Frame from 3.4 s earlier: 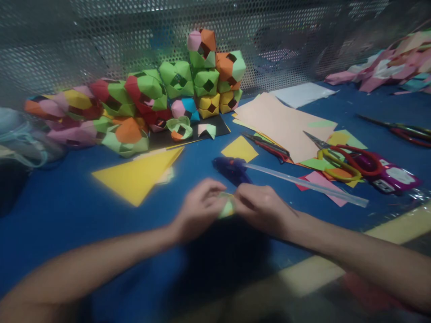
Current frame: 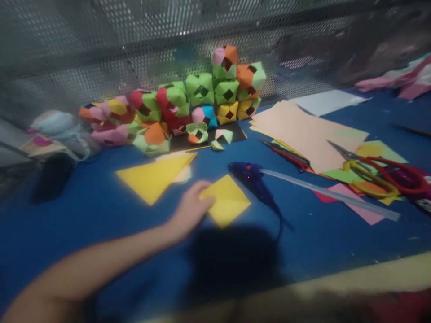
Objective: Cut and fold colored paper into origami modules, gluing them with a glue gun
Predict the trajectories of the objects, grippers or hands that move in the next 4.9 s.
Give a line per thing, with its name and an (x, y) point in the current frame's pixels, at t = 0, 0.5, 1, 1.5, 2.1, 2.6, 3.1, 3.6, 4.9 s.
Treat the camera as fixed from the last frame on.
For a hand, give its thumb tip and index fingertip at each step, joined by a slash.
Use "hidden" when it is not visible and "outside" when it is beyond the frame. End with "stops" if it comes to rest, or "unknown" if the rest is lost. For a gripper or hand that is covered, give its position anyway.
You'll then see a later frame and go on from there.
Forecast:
small yellow paper square: (226, 200) (224, 200) (224, 210) (225, 221) (229, 223) (224, 204) (213, 196) (218, 210) (212, 215)
left hand: (216, 199)/(213, 193) (214, 201)/(214, 191) (212, 208)/(211, 201) (212, 211)/(224, 210) (214, 219)/(211, 229) (209, 203)/(208, 206) (207, 198)/(204, 193) (204, 207)/(205, 207) (197, 204)/(203, 206)

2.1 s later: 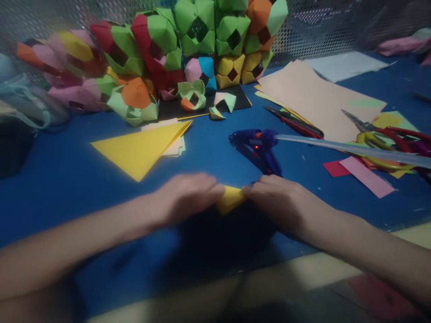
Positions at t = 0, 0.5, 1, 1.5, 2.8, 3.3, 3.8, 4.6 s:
small yellow paper square: (230, 197) (225, 176) (212, 167) (217, 184) (211, 189) (210, 190) (213, 190) (215, 188)
left hand: (213, 194)/(210, 204) (206, 176)/(205, 180) (205, 170)/(201, 165) (200, 182)/(202, 181) (192, 178)/(200, 180) (192, 179)/(201, 181) (195, 178)/(200, 182) (196, 178)/(200, 184)
right hand: (250, 196)/(249, 208) (242, 181)/(240, 159) (226, 175)/(218, 167) (231, 177)/(229, 178) (221, 192)/(222, 195) (222, 196)/(223, 198) (224, 187)/(220, 186) (224, 189)/(227, 190)

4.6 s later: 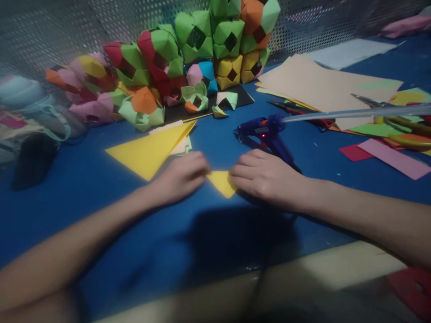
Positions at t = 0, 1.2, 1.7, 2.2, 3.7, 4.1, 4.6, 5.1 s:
small yellow paper square: (224, 182) (225, 181) (225, 181) (231, 182) (237, 176) (231, 174) (227, 168) (228, 172)
left hand: (204, 173)/(208, 179) (205, 173)/(209, 180) (203, 170)/(205, 177) (233, 191)/(229, 193) (235, 186)/(229, 180) (220, 172)/(218, 177) (212, 165)/(214, 162) (214, 173)/(216, 164)
right hand: (233, 181)/(237, 184) (239, 179)/(241, 182) (241, 178)/(243, 185) (239, 180)/(239, 184) (264, 173)/(267, 182) (249, 169)/(254, 173) (240, 166)/(248, 174) (239, 171)/(238, 171)

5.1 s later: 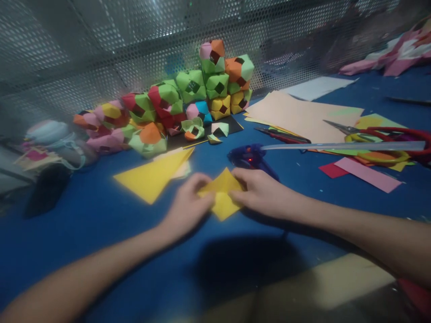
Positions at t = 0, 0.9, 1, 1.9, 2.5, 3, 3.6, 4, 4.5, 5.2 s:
small yellow paper square: (224, 193) (227, 208) (227, 208) (217, 191) (223, 192) (222, 194) (226, 202) (226, 205) (226, 205) (221, 181)
left hand: (211, 194)/(213, 187) (212, 204)/(217, 204) (212, 205)/(217, 204) (212, 188)/(209, 180) (210, 185)/(211, 178) (208, 187)/(211, 176) (209, 194)/(218, 188) (215, 198)/(214, 205) (215, 197)/(213, 200) (202, 176)/(195, 165)
right hand: (233, 192)/(233, 192) (240, 200)/(243, 207) (241, 198)/(241, 203) (228, 186)/(220, 179) (237, 187)/(225, 180) (230, 187)/(220, 179) (234, 192)/(219, 187) (233, 201)/(228, 201) (235, 198)/(224, 195) (233, 187)/(231, 188)

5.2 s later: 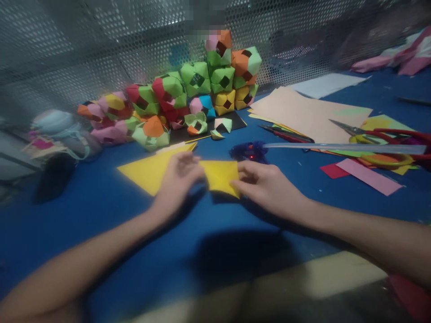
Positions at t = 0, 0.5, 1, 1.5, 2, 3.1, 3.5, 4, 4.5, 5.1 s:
small yellow paper square: (221, 177) (218, 193) (218, 190) (220, 194) (224, 200) (222, 199) stops
left hand: (202, 171)/(196, 160) (213, 189)/(212, 172) (215, 191)/(215, 180) (210, 189)/(216, 177) (218, 190)/(221, 198) (220, 193)/(220, 197) (218, 191)/(221, 196) (215, 192)/(221, 193) (220, 191)/(220, 194) (216, 190)/(224, 192)
right hand: (232, 183)/(230, 184) (226, 187)/(222, 177) (226, 181)/(224, 174) (224, 180)/(229, 175) (222, 182)/(226, 187) (223, 191)/(223, 193) (227, 189)/(220, 195) (233, 188)/(217, 194) (223, 190)/(223, 193) (226, 186)/(226, 194)

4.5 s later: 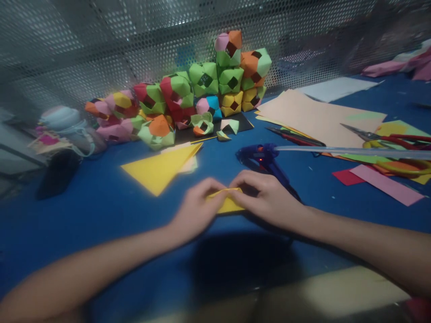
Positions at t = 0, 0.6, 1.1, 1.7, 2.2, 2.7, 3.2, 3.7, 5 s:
small yellow paper square: (228, 202) (228, 200) (224, 197) (225, 206) (225, 206) (227, 210) (231, 202) (228, 196) (231, 204)
left hand: (228, 192)/(227, 196) (223, 191)/(232, 194) (224, 188)/(223, 192) (228, 192)/(230, 199) (227, 195)/(229, 202) (228, 201)/(229, 205) (228, 197)/(232, 192) (219, 189)/(213, 192) (224, 195)/(225, 193)
right hand: (231, 191)/(231, 195) (235, 187)/(234, 196) (231, 188)/(229, 187) (232, 190)/(230, 196) (233, 189)/(231, 198) (233, 192)/(233, 201) (239, 186)/(236, 195) (232, 186)/(234, 185) (234, 189)/(235, 196)

